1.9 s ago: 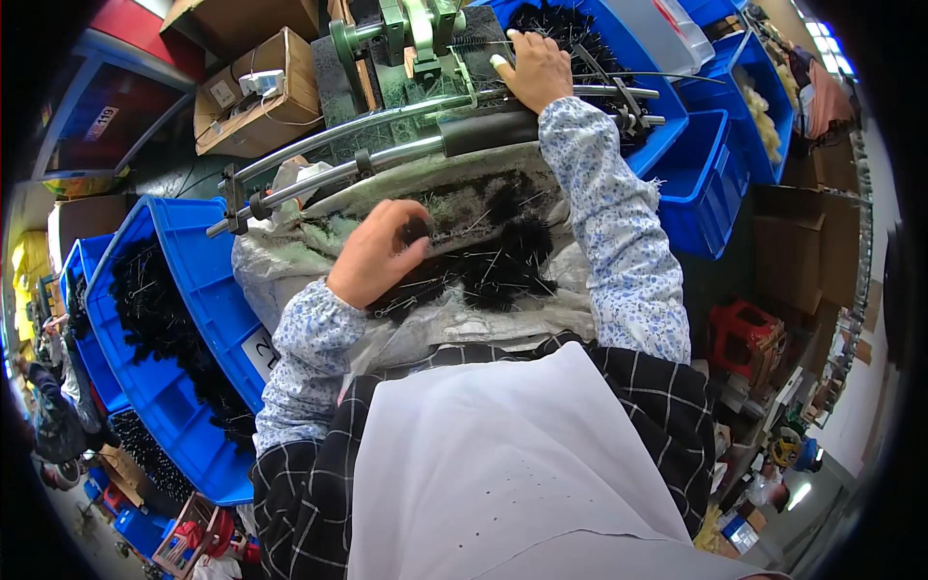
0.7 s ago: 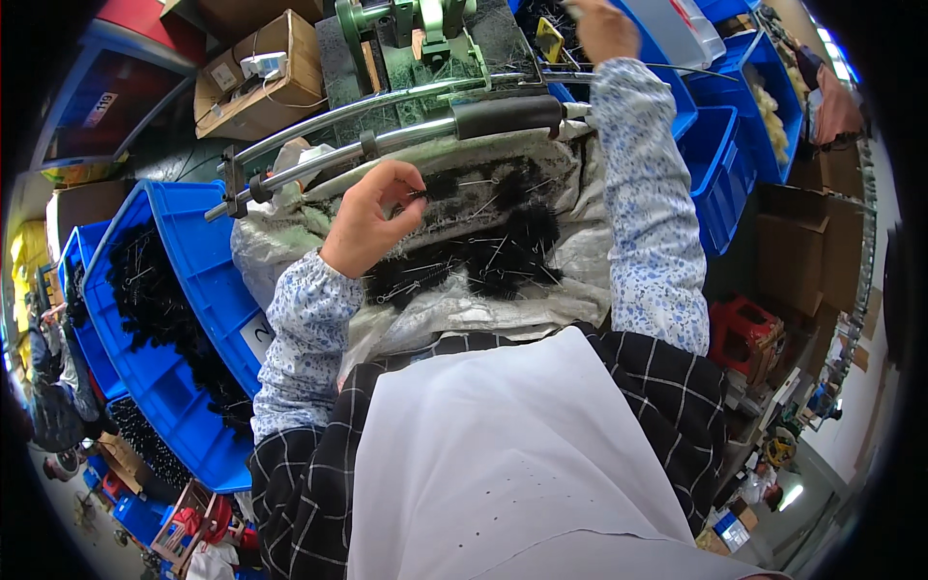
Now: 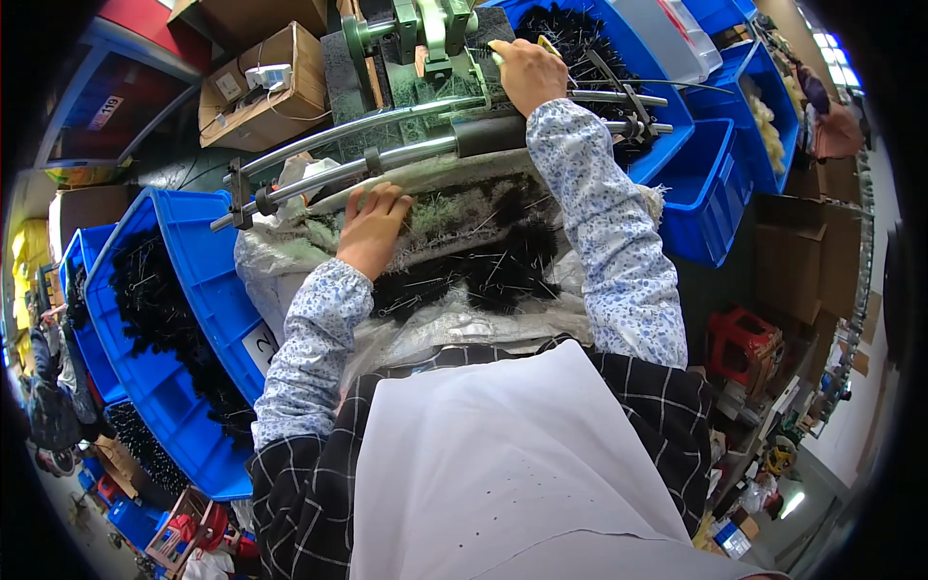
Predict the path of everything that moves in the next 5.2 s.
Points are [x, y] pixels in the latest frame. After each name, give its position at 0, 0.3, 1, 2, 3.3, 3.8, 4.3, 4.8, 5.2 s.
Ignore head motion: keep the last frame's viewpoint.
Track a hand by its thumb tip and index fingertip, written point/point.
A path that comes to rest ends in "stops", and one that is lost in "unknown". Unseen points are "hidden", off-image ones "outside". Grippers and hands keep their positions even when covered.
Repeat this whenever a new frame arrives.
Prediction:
sliding carriage with black grip: [496, 135] [496, 135] [470, 139] [501, 134] [498, 135] [447, 144] [498, 135] stops
black wire-stem brush: [480, 54] [474, 53] [458, 49] hidden hidden hidden hidden hidden hidden
black wire-stem brush: hidden hidden [426, 211] [447, 182] [487, 46] [439, 51] [496, 44] hidden hidden
black wire-stem brush: hidden hidden hidden hidden hidden hidden [407, 240] [432, 138] [470, 52]
left hand: [385, 225]/[407, 196] [375, 216]/[387, 190] [430, 223]/[421, 199] [432, 201]/[428, 178] [385, 272]/[386, 263] [434, 296]/[431, 268] [410, 253]/[415, 233] [421, 209]/[408, 180] [415, 300]/[416, 275]
right hand: [506, 56]/[494, 45] [498, 56]/[487, 44] [487, 65]/[490, 45] [549, 49]/[547, 36] [511, 64]/[517, 41] [468, 63]/[471, 58] [531, 38]/[531, 41] [461, 133]/[453, 126] [499, 52]/[487, 41]

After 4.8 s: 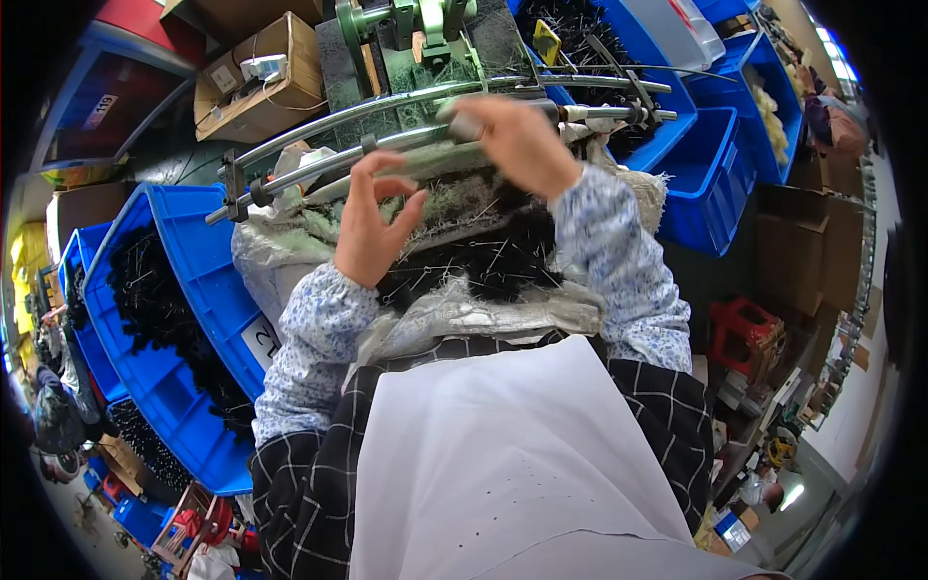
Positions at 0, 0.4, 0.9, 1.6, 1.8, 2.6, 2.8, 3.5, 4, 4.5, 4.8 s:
sliding carriage with black grip: [508, 115] [508, 115] [508, 115] [441, 131] [431, 135] [504, 119] [504, 119] [504, 119] [473, 125] [489, 121] [499, 120]
black wire-stem brush: [429, 125] [467, 37] [463, 35] [436, 37] [427, 38] hidden hidden hidden hidden hidden hidden
black wire-stem brush: hidden hidden [410, 236] [399, 226] [408, 222] [444, 153] [419, 130] [467, 32] [458, 34] [473, 31] [491, 30]
black wire-stem brush: hidden hidden hidden hidden hidden hidden hidden hidden [393, 231] [373, 220] [403, 212]
left hand: [419, 197]/[405, 168] [415, 290]/[415, 264] [415, 250]/[414, 228] [406, 241]/[401, 217] [403, 234]/[404, 209] [427, 178]/[420, 157] [406, 192]/[394, 172] [388, 287]/[382, 264] [400, 243]/[389, 219] [372, 235]/[369, 207] [390, 230]/[386, 204]
right hand: [460, 119]/[451, 111] [497, 37]/[485, 25] [490, 35]/[484, 22] [459, 49]/[464, 34] [450, 51]/[454, 32] [483, 141]/[478, 110] [463, 139]/[447, 116] [494, 37]/[490, 23] [488, 47]/[491, 34] [503, 45]/[506, 30] [528, 23]/[530, 26]

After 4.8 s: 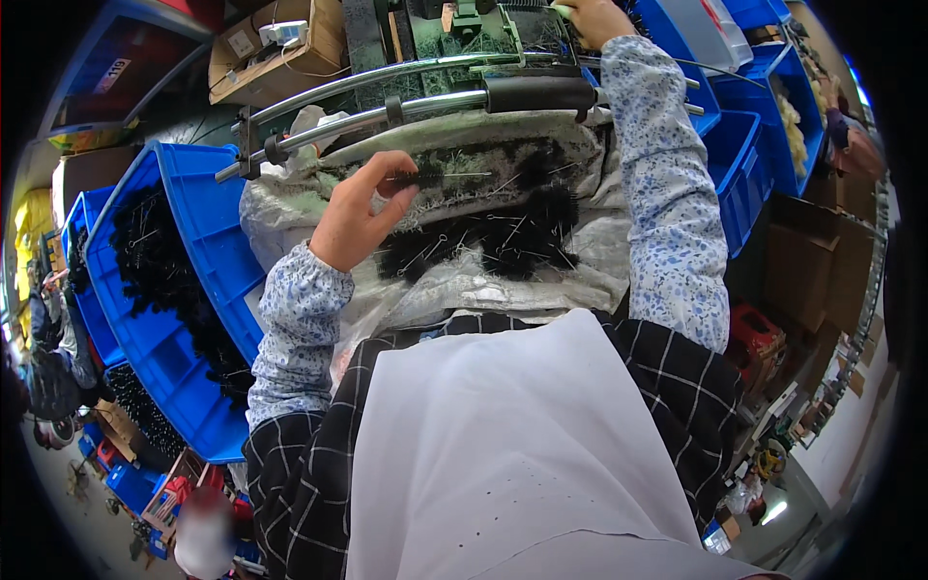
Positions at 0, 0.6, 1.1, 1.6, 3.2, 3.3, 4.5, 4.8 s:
black wire-stem brush: [425, 177] [479, 42] [506, 12] [506, 16] hidden hidden hidden hidden
black wire-stem brush: hidden hidden hidden hidden [461, 237] [471, 237] [505, 12] [499, 8]
left hand: [410, 195]/[408, 168] [434, 203]/[420, 171] [428, 267]/[425, 245] [427, 229]/[425, 212] [449, 251]/[451, 229] [463, 257]/[466, 230] [446, 229]/[441, 212] [437, 232]/[446, 202]
right hand: [563, 4]/[564, 7] [508, 57]/[505, 46] [536, 17]/[527, 7] [531, 16]/[522, 12] [567, 229]/[565, 203] [552, 242]/[547, 215] [533, 20]/[526, 7] [525, 13]/[517, 3]

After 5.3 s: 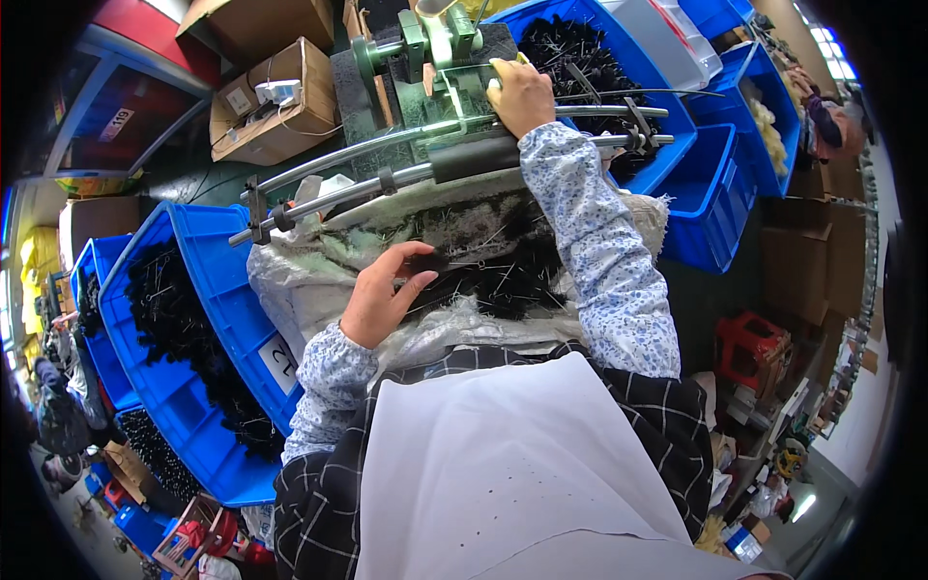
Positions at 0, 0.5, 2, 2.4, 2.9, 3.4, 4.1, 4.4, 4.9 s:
sliding carriage with black grip: [476, 158] [489, 154] [499, 153] [499, 153] [494, 152] [451, 161] [506, 151] stops
black wire-stem brush: [426, 262] [420, 238] [476, 70] [471, 67] [481, 65] [444, 72] hidden hidden hidden
black wire-stem brush: hidden hidden hidden hidden [428, 293] [423, 257] [434, 222] [437, 167] [476, 67]
left hand: [430, 278]/[428, 250] [409, 257]/[411, 230] [424, 307]/[429, 283] [421, 318]/[430, 292] [428, 303]/[420, 284] [424, 263]/[429, 239] [436, 233]/[430, 209] [434, 236]/[420, 207] [455, 313]/[459, 292]
right hand: [491, 82]/[494, 70] [501, 81]/[504, 65] [499, 74]/[491, 62] [499, 71]/[487, 61] [507, 81]/[510, 59] [473, 82]/[476, 75] [539, 97]/[536, 82] [480, 159]/[466, 142] [506, 68]/[491, 59]

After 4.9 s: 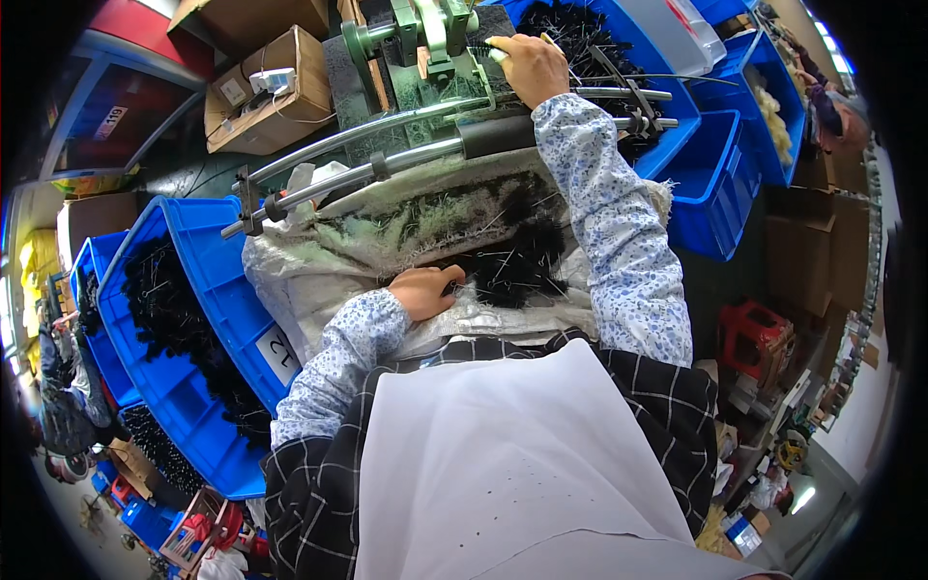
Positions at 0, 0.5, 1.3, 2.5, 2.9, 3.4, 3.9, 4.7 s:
sliding carriage with black grip: [503, 136] [506, 135] [509, 135] [509, 135] [509, 135] [509, 135] [509, 135] [448, 145]
black wire-stem brush: [474, 49] [488, 45] [495, 45] hidden hidden hidden hidden hidden
black wire-stem brush: hidden hidden [402, 260] [444, 306] [461, 169] [477, 50] [464, 46] [437, 54]
black wire-stem brush: hidden hidden hidden hidden [436, 268] [438, 267] [441, 261] [429, 245]
left hand: [454, 300]/[458, 279] [435, 291]/[437, 272] [391, 247]/[389, 240] [460, 281]/[467, 286] [419, 257]/[426, 262] [418, 266]/[421, 262] [424, 259]/[425, 254] [413, 248]/[412, 236]
right hand: [505, 50]/[489, 41] [513, 61]/[518, 39] [528, 50]/[526, 35] [477, 353]/[448, 355] [482, 294]/[461, 291] [507, 54]/[496, 42] [499, 49]/[486, 37] [466, 64]/[468, 48]

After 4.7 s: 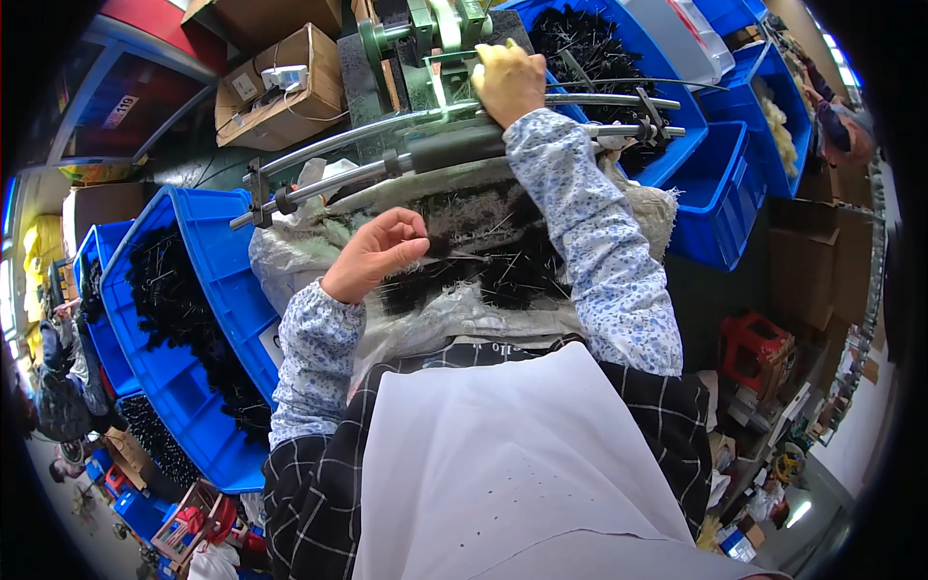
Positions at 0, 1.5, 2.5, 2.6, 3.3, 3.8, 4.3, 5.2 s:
sliding carriage with black grip: [460, 146] [510, 138] [440, 148] [457, 144] [522, 141] [522, 141] [522, 141] [441, 151]
black wire-stem brush: [438, 244] [484, 55] [441, 57] [450, 56] hidden hidden hidden hidden
black wire-stem brush: hidden hidden [418, 252] [415, 248] [423, 205] [462, 118] [491, 54] [445, 57]
left hand: [421, 246]/[421, 235] [420, 303]/[418, 282] [428, 266]/[430, 242] [420, 260]/[424, 236] [429, 219]/[430, 201] [434, 265]/[425, 235] [426, 304]/[420, 283] [443, 277]/[435, 255]
right hand: [479, 67]/[481, 51] [512, 58]/[500, 45] [469, 67]/[475, 60] [483, 68]/[487, 52] [618, 34]/[615, 25] [508, 126]/[494, 114] [520, 60]/[508, 51] [472, 67]/[475, 61]

